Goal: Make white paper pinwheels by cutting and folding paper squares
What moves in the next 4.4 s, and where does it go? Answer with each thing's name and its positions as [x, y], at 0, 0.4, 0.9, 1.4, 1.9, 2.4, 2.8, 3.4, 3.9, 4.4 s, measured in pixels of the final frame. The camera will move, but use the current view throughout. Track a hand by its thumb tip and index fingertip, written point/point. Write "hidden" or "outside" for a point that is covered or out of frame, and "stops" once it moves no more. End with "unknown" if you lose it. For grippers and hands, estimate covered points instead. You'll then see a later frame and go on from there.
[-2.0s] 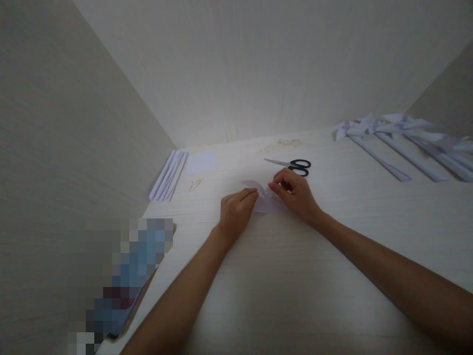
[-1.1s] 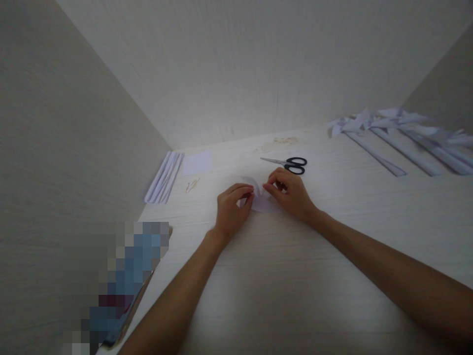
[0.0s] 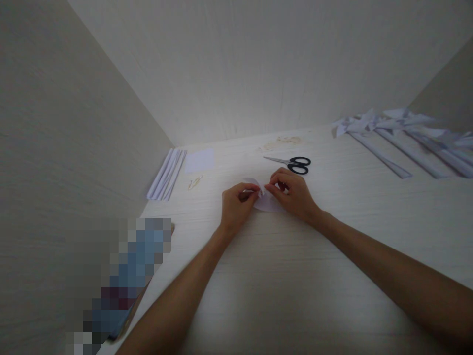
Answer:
left hand: [259, 194]/[260, 189] [259, 195]/[260, 190] [259, 195]/[261, 191] [258, 195]/[261, 191] [257, 199]/[262, 185] [258, 198]/[258, 177] [257, 198]/[258, 174] stops

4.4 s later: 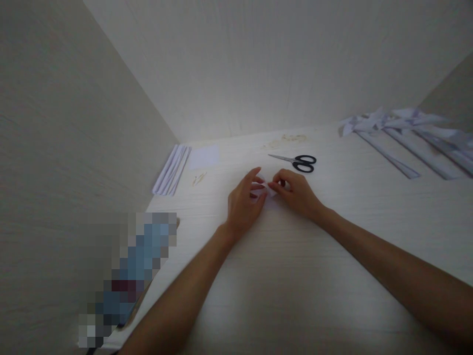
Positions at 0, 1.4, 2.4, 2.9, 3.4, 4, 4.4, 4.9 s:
left hand: [265, 194]/[260, 170] [265, 192]/[262, 190] [260, 192]/[263, 194] [258, 187]/[258, 194] [260, 187]/[258, 195] [260, 188]/[259, 196] [260, 190]/[261, 195] [263, 193]/[265, 196]

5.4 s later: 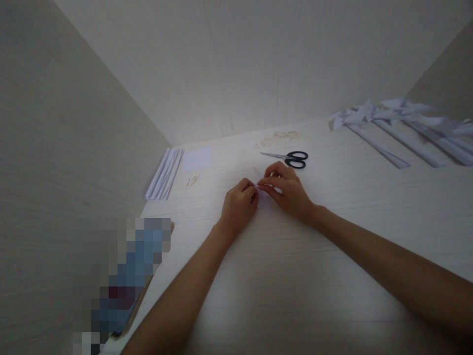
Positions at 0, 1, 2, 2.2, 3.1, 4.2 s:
left hand: [255, 193]/[259, 196] [257, 192]/[258, 193] [257, 191]/[256, 195] [256, 191]/[258, 185] [257, 189]/[258, 188] [259, 190]/[259, 192]
right hand: [260, 187]/[258, 188] [262, 179]/[261, 183] [265, 175]/[265, 179] [266, 174]/[265, 178] [263, 176]/[262, 181] [262, 178]/[264, 184]

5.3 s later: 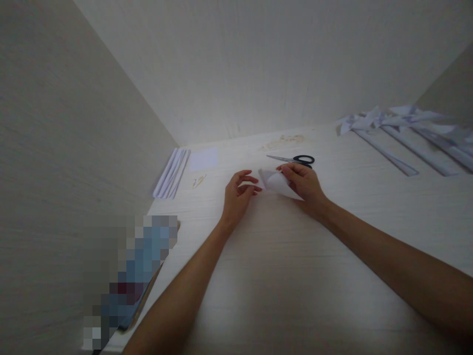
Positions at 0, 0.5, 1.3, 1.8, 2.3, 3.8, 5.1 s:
white paper pinwheel head: [274, 182] [276, 179] [264, 182] [262, 180] [261, 178] [265, 175] [265, 183]
left hand: [255, 188]/[252, 173] [269, 192]/[254, 175] [259, 185]/[255, 179] [256, 190]/[261, 174] [254, 180]/[256, 170] [256, 182]/[261, 170] [261, 188]/[263, 188]
right hand: [281, 168]/[278, 171] [278, 174]/[278, 173] [272, 176]/[271, 179] [273, 179]/[269, 180] [271, 183]/[266, 184] [274, 184]/[270, 186] [277, 178]/[274, 182]

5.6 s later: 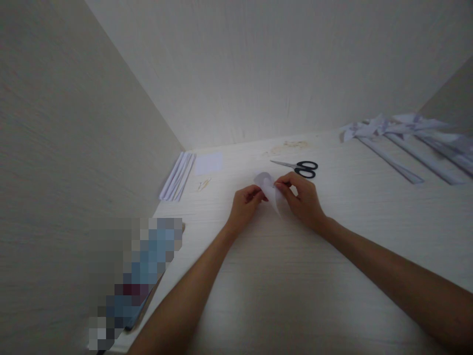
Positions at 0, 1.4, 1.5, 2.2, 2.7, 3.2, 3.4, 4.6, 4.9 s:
left hand: [264, 194]/[269, 195] [260, 196]/[267, 202] [261, 197]/[267, 202] [262, 200]/[268, 205] [263, 199]/[269, 204] [260, 196]/[263, 203] [260, 197]/[265, 203] [258, 194]/[263, 200] [255, 192]/[262, 197]
right hand: [279, 184]/[277, 188] [276, 195]/[272, 195] [276, 196]/[272, 195] [272, 198]/[269, 197] [271, 197]/[268, 197] [273, 191]/[272, 190] [273, 191]/[270, 192] [277, 183]/[275, 183] [275, 186]/[275, 186]

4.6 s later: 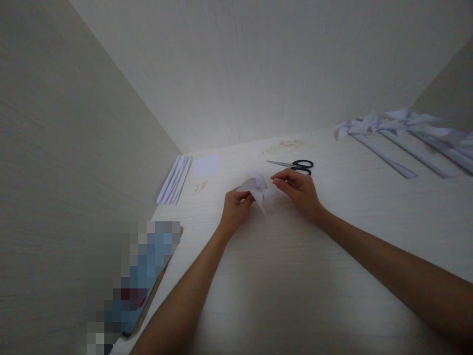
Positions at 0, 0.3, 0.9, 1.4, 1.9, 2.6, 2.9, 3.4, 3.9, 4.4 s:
white paper pinwheel head: [258, 188] [258, 186] [259, 187] [258, 188] [263, 188] [270, 182] [271, 178] [271, 177] [269, 175] [283, 162]
rolled white paper stick: [183, 180] [183, 180] [183, 180] [183, 180] [183, 180] [183, 180] [183, 180] [198, 188] [218, 198] [244, 211]
left hand: [255, 194]/[261, 200] [252, 192]/[259, 196] [252, 193]/[257, 196] [252, 194]/[257, 196] [259, 194]/[263, 195] [260, 192]/[258, 187] [236, 188]/[237, 180] [188, 169]/[192, 166] [187, 168]/[187, 161] [250, 186]/[256, 178]
right hand: [273, 182]/[272, 182] [272, 185]/[272, 185] [274, 185]/[273, 187] [271, 190]/[269, 189] [269, 191]/[267, 191] [275, 186]/[273, 187] [275, 185]/[275, 187] [276, 182]/[275, 184] [275, 181]/[274, 183] [286, 173]/[287, 175]

